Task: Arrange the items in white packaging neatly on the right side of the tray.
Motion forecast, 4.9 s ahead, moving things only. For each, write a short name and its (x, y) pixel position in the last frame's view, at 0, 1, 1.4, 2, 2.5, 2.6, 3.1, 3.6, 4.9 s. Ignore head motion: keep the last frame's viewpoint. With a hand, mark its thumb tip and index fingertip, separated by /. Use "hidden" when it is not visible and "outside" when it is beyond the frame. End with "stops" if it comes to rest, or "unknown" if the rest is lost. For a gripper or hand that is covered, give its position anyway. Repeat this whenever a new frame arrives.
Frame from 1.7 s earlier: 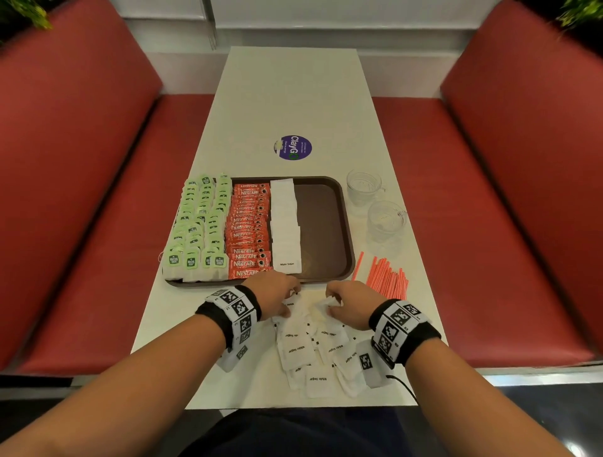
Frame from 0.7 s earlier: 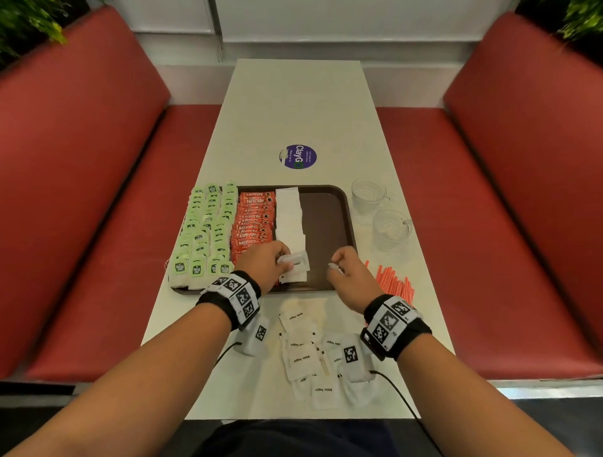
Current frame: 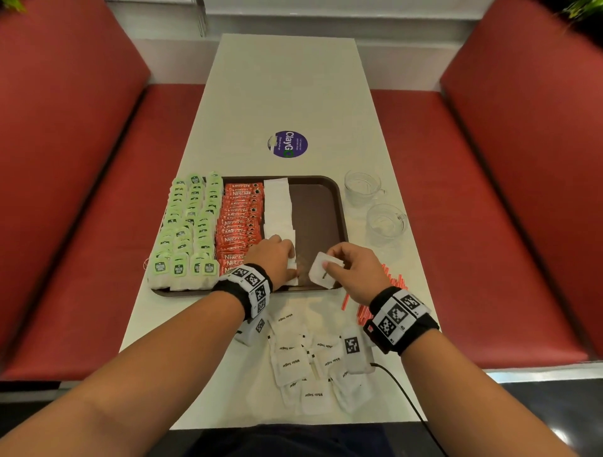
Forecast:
brown serving tray: (253, 234) (257, 234) (247, 246) (244, 251) stops
white sugar packet: (289, 270) (271, 293) stops
white sugar packet: (325, 269) (300, 186) (295, 194) (295, 201) (290, 200) stops
white sugar packet: (285, 318) (285, 318) (285, 318) (285, 318) (285, 318) (285, 318) (276, 335) (292, 276) (291, 204)
white sugar packet: hidden (326, 348) (326, 348) (326, 348) (322, 340) (322, 339) (318, 330) (321, 283) (331, 250)
left hand: (301, 268)/(292, 254) (293, 182)/(291, 178) (284, 192)/(282, 190) (298, 200)/(294, 194) (291, 321)/(308, 317) (288, 322)/(310, 315) (287, 325)/(291, 323) (280, 270)/(280, 271) (282, 199)/(280, 199)
right hand: (326, 263)/(328, 263) (348, 259)/(348, 247) (341, 273)/(339, 257) (332, 276)/(339, 257) (319, 336)/(324, 331) (318, 342)/(322, 331) (323, 336)/(328, 331) (315, 291)/(314, 283) (325, 252)/(323, 248)

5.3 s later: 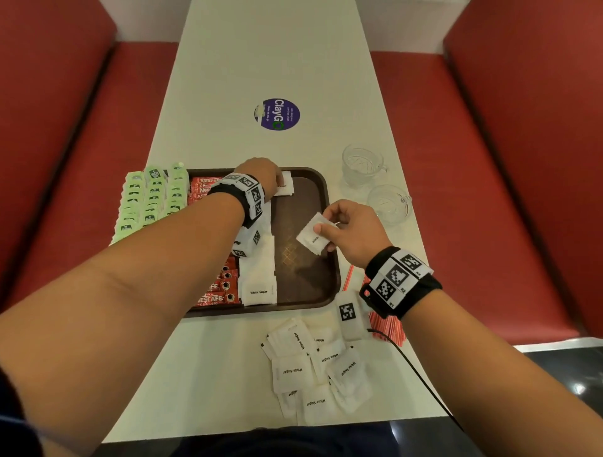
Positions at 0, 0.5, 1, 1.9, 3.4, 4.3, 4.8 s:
white sugar packet: (316, 234) (314, 213) (287, 174) (289, 193) (281, 194) (281, 194) hidden
white sugar packet: (295, 337) (295, 337) (295, 337) (295, 337) (291, 319) (292, 247) (285, 194)
white sugar packet: hidden hidden hidden hidden (334, 333) (321, 249) (328, 239)
left hand: (273, 186)/(282, 183) (312, 208)/(308, 205) (280, 165)/(278, 166) (293, 196)/(295, 191) (289, 318)/(293, 315) (286, 248)/(283, 248) (274, 187)/(273, 187)
right hand: (316, 226)/(322, 222) (312, 205)/(320, 206) (331, 233)/(337, 223) (333, 257)/(336, 248) (331, 341)/(327, 319) (303, 250)/(303, 249) (323, 240)/(323, 243)

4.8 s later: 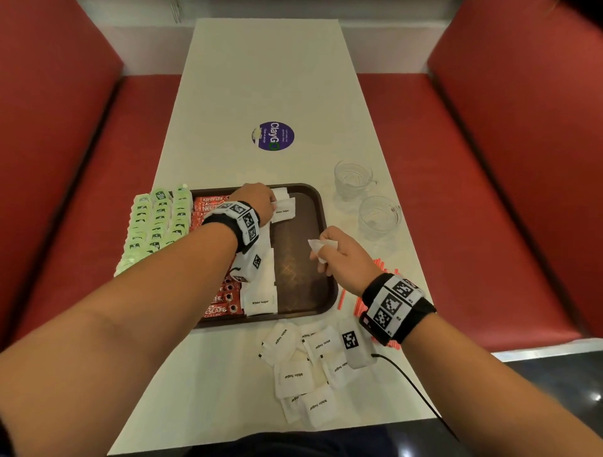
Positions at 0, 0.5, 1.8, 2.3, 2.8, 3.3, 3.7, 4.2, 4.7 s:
white sugar packet: (322, 248) (316, 249) (282, 220) (289, 220) (279, 221) stops
white sugar packet: (281, 338) (281, 338) (281, 338) (281, 338) (281, 338) (289, 337) (289, 335) (285, 314) (289, 256)
white sugar packet: (322, 343) (322, 343) (322, 343) (322, 343) (324, 337) (319, 336) (319, 314) (320, 292) (315, 256)
left hand: (272, 203)/(271, 202) (279, 210)/(281, 203) (276, 216)/(275, 212) (287, 222)/(296, 215) (290, 329)/(300, 316) (275, 344)/(286, 321) (278, 345)/(288, 322) (291, 301)/(286, 303) (288, 257)/(287, 253)
right hand: (318, 249)/(318, 251) (317, 243)/(317, 242) (328, 309)/(329, 296) (324, 342)/(321, 321) (326, 342)/(316, 326) (324, 340)/(322, 332) (329, 312)/(325, 307) (325, 290)/(324, 290) (298, 259)/(297, 259)

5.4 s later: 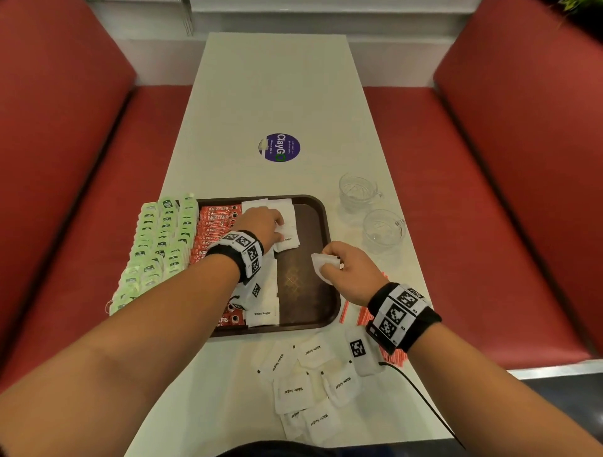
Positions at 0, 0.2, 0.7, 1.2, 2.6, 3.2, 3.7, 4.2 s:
white sugar packet: (324, 265) (318, 268) (314, 249) (288, 246) (284, 251) (284, 251) (284, 251) hidden
white sugar packet: (278, 362) (278, 362) (278, 362) (278, 362) (285, 359) (274, 328) (279, 287) (282, 266)
white sugar packet: (314, 351) (314, 351) (314, 351) (314, 351) (307, 349) (311, 331) (307, 288) (306, 270)
left hand: (284, 234)/(281, 222) (289, 243)/(288, 229) (315, 238)/(316, 238) (286, 238)/(284, 232) (275, 373)/(283, 342) (280, 339)/(274, 327) (280, 288)/(280, 285) (287, 267)/(285, 266)
right hand: (322, 265)/(323, 266) (319, 263)/(318, 262) (318, 248)/(320, 246) (333, 281)/(337, 272) (323, 354)/(310, 340) (313, 336)/(314, 329) (318, 285)/(316, 286) (292, 272)/(296, 275)

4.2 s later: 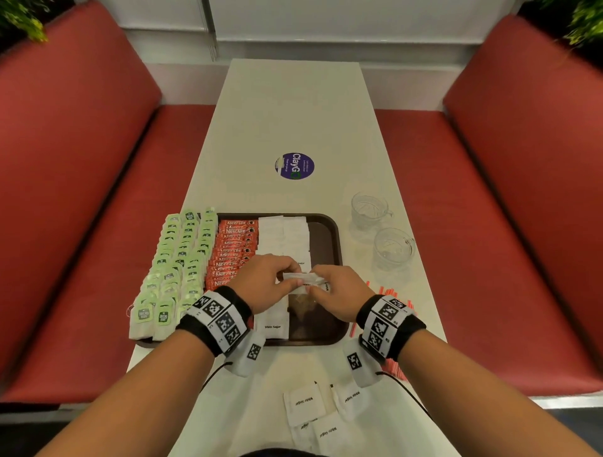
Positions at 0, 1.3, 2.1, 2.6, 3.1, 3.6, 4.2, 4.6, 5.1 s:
white sugar packet: (319, 283) (324, 272) (304, 278) (309, 282) (306, 285) (306, 285) (306, 285) hidden hidden
white sugar packet: (304, 402) (304, 402) (304, 402) (304, 402) (304, 402) (306, 391) (311, 308) (309, 292) (303, 286)
white sugar packet: (351, 398) (351, 398) (351, 398) (351, 398) (343, 386) (336, 364) (337, 309) (334, 294) (341, 291)
left hand: (302, 279)/(300, 279) (318, 251)/(315, 255) (302, 267)/(301, 264) (316, 279)/(320, 272) (318, 397)/(321, 373) (306, 394)/(310, 377) (306, 302)/(306, 301) (305, 284)/(303, 284) (299, 277)/(302, 270)
right hand: (306, 284)/(309, 288) (328, 270)/(331, 268) (338, 347)/(340, 331) (348, 391)/(340, 358) (347, 389)/(340, 369) (341, 361)/(344, 360) (329, 320)/(326, 310) (319, 296)/(320, 293) (343, 286)/(338, 282)

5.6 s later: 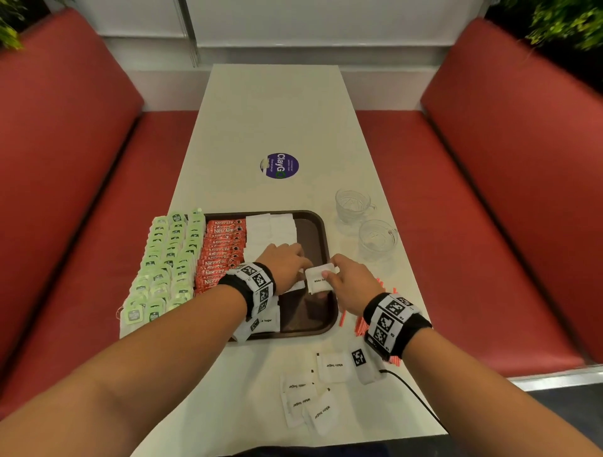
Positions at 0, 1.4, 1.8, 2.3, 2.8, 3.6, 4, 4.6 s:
white sugar packet: (319, 278) hidden (290, 288) (290, 288) (290, 288) hidden hidden hidden
white sugar packet: (298, 385) (298, 385) (298, 385) (299, 367) (304, 341) (294, 283) (290, 295) (287, 298)
white sugar packet: (334, 367) (334, 367) (334, 367) (328, 355) (331, 338) (321, 284) (323, 286) (309, 288)
left hand: (306, 270)/(312, 265) (312, 300)/(318, 283) (306, 381)/(305, 365) (295, 365)/(306, 353) (299, 337)/(305, 333) (291, 280)/(287, 281) (289, 293)/(283, 286) (299, 280)/(301, 278)
right hand: (324, 270)/(326, 267) (328, 294)/(337, 281) (328, 367)/(331, 342) (336, 364)/(335, 354) (334, 341)/(330, 336) (312, 288)/(314, 282) (320, 286)/(323, 293) (315, 284)/(316, 281)

